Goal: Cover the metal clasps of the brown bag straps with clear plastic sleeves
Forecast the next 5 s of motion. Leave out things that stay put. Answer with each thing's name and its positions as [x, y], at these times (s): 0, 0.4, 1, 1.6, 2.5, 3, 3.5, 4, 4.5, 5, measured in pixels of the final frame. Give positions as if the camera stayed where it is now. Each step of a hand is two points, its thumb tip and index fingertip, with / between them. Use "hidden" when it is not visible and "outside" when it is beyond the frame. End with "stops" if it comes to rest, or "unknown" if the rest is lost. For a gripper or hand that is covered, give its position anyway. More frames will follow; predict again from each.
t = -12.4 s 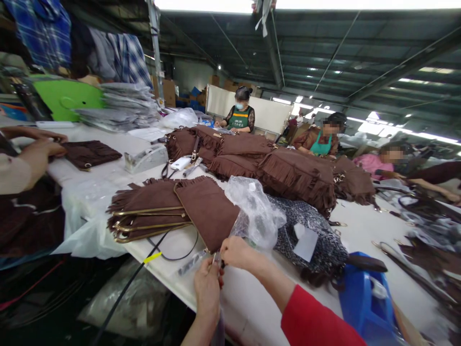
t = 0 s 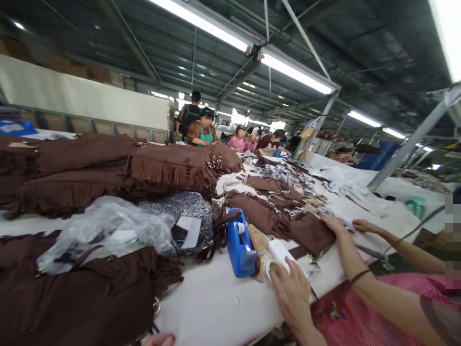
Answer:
brown fringed bag with strap: [90, 303] [90, 303] [90, 303] [34, 345] [34, 344] outside outside outside outside outside
right hand: [268, 274]/[271, 269] [238, 309]/[242, 316] outside outside outside outside outside outside outside outside

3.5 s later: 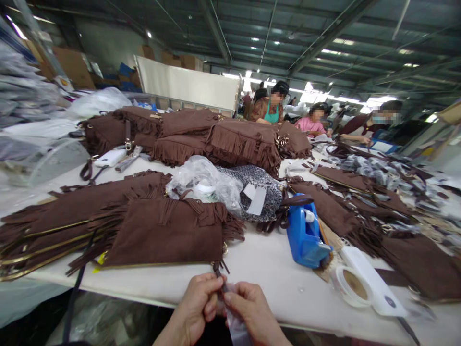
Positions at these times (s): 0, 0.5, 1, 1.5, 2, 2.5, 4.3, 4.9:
brown fringed bag with strap: [169, 232] [171, 235] [174, 242] [175, 244] [175, 247] [174, 247] hidden hidden
clear plastic sleeve: [235, 319] [234, 324] [231, 314] [227, 314] [231, 312] [224, 316] hidden hidden
left hand: [226, 273]/[224, 284] [219, 252]/[225, 273] [225, 257]/[224, 290] [228, 263]/[221, 292] [232, 280]/[231, 286] [232, 294]/[232, 291] unknown
right hand: [224, 294]/[228, 304] [224, 299]/[225, 309] [220, 284]/[221, 297] [223, 276]/[226, 289] [231, 277]/[229, 289] [228, 281]/[228, 296] [333, 239]/[326, 243] [319, 234]/[318, 243]

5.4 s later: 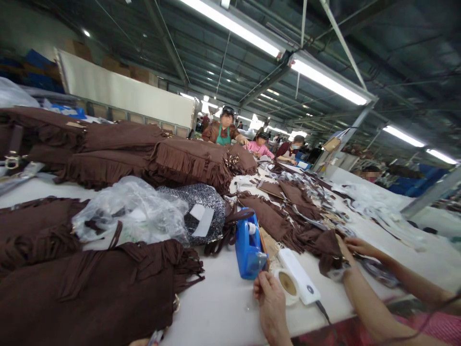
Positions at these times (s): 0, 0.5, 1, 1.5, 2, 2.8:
piece of clear tape: [259, 268] [191, 334] outside outside outside outside
right hand: [259, 272]/[259, 280] [191, 335]/[195, 345] [153, 343]/outside outside/[164, 345] outside/[167, 342] outside

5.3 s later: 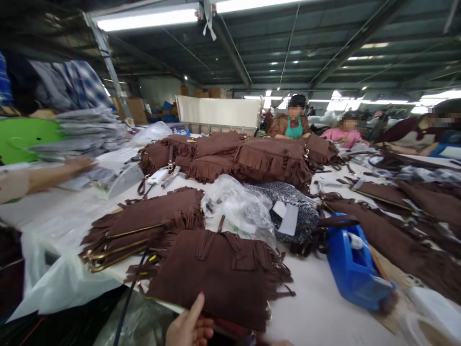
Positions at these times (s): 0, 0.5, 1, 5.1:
brown fringed bag with strap: [212, 276] [208, 262] [209, 232] [212, 231]
left hand: [204, 291]/[202, 311] [207, 263]/[201, 262] [197, 246]/[196, 242] unknown

